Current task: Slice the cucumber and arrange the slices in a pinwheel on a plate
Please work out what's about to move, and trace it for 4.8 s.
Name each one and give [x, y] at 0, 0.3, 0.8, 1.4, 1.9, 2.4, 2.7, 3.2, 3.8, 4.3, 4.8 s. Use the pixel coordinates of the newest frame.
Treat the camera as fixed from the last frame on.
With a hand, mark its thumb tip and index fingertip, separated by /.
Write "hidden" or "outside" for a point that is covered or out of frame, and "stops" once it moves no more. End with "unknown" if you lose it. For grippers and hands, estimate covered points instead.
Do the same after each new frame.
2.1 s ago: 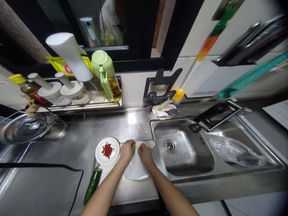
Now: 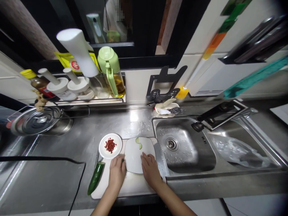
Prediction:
thin cucumber slice: hidden [120, 162] [119, 163] [131, 160] [135, 161] [139, 150] [138, 143] stops
left hand: [123, 161]/[125, 155] [117, 166]/[117, 161] [117, 165]/[117, 164] [130, 162]/[128, 163] [134, 153]/[137, 158] [137, 150]/[136, 150] [135, 145]/[135, 143] [134, 144]/[134, 142] [135, 145]/[135, 143] stops
right hand: [144, 163]/[140, 156] [144, 170]/[139, 163] [143, 173]/[138, 167] [134, 161]/[130, 157] [139, 161]/[136, 161] [143, 148]/[142, 149] [142, 141]/[141, 142] [142, 139]/[141, 141] [141, 139]/[141, 140] [144, 140]/[143, 141] [145, 144]/[142, 143]

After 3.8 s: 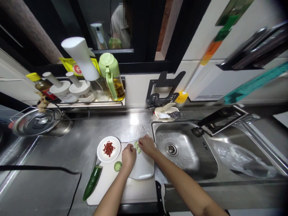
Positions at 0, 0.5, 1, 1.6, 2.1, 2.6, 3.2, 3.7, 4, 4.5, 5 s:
thin cucumber slice: hidden hidden hidden [118, 165] [118, 165] [117, 167] [128, 168] [132, 168] [135, 170] [144, 162] [147, 159]
left hand: [133, 149]/[134, 147] [133, 149]/[133, 147] [134, 149]/[134, 148] [115, 165]/[115, 162] [115, 169]/[116, 165] [115, 168]/[115, 170] [128, 169]/[126, 169] [130, 160]/[133, 166] [134, 167]/[135, 164] [140, 162]/[139, 162] [143, 160]/[143, 161]
right hand: [140, 143]/[140, 144] [143, 144]/[142, 144] [143, 148]/[140, 147] [146, 162]/[141, 161] [143, 173]/[138, 172] [140, 175]/[136, 174] [132, 167]/[129, 165] [137, 169]/[134, 170] [139, 172]/[136, 173] [150, 160]/[148, 160] [152, 155]/[150, 156]

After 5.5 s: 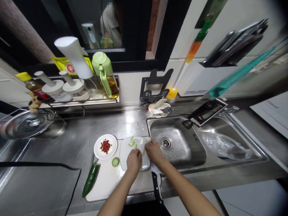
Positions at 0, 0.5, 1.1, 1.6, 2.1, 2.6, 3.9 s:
left hand: [139, 154]/[140, 154] [140, 153]/[141, 154] [139, 154]/[141, 154] [140, 153]/[141, 154] [135, 155]/[137, 153] [114, 163]/[115, 160] [117, 164]/[118, 164]
right hand: [147, 148]/[146, 150] [147, 148]/[147, 150] [149, 157]/[147, 151] [149, 157]/[147, 150] [147, 156]/[145, 151] [138, 161]/[136, 159] [131, 164]/[127, 161]

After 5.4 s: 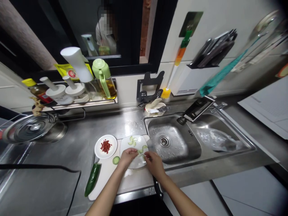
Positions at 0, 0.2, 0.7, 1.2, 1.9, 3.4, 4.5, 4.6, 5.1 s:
thin cucumber slice: [141, 154] [142, 151] [143, 150] [143, 149] stops
thin cucumber slice: hidden hidden hidden hidden hidden hidden [117, 160] [118, 160] [127, 161]
left hand: [139, 153]/[137, 151] [139, 149]/[139, 148] [140, 145]/[142, 145] [140, 145]/[141, 145] [140, 145]/[141, 145] [121, 155]/[122, 154] [116, 159]/[115, 161] [118, 158]/[116, 161] [127, 160]/[126, 159]
right hand: [146, 156]/[144, 155] [147, 153]/[146, 154] [147, 151]/[146, 152] [146, 152]/[146, 152] [146, 152]/[145, 153] [141, 156]/[139, 154] [134, 163]/[131, 162] [133, 162]/[129, 160] [131, 158]/[129, 159]

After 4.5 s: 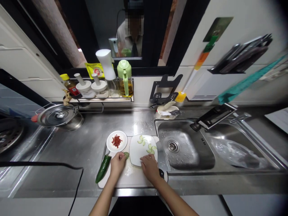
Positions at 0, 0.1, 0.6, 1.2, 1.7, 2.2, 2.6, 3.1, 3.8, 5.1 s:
thin cucumber slice: [126, 155] [127, 156] [137, 158] [142, 159] [143, 157] [143, 157] [142, 158] [143, 158] stops
left hand: [126, 154]/[125, 156] [128, 154]/[126, 156] [136, 157]/[136, 156] [139, 156]/[141, 157] [141, 159]/[143, 159] [141, 160]/[144, 160] [140, 161]/[144, 161] [139, 162]/[144, 161] [125, 156]/[126, 154] [128, 157]/[127, 157]
right hand: [143, 161]/[140, 160] [142, 160]/[138, 158] [140, 156]/[138, 157] [146, 158]/[144, 158] [146, 159]/[144, 162] [145, 159]/[145, 162] [143, 170]/[142, 164] [144, 172]/[142, 164] [148, 168]/[146, 162] [146, 165]/[142, 161]

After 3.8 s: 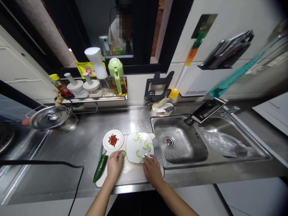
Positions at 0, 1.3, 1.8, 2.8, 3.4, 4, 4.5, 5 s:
thin cucumber slice: [123, 154] [123, 154] [133, 155] [138, 152] [139, 155] stops
left hand: [122, 154]/[122, 151] [125, 155]/[123, 155] [134, 154]/[132, 155] [136, 152]/[135, 148] [135, 158]/[137, 155] [136, 158]/[138, 158] [135, 158]/[137, 159] [128, 155]/[128, 151]
right hand: [145, 164]/[142, 158] [143, 161]/[139, 158] [135, 154]/[135, 155] [142, 151]/[141, 151] [143, 152]/[142, 153] [142, 153]/[142, 154] [142, 153]/[142, 154] [153, 150]/[150, 144]

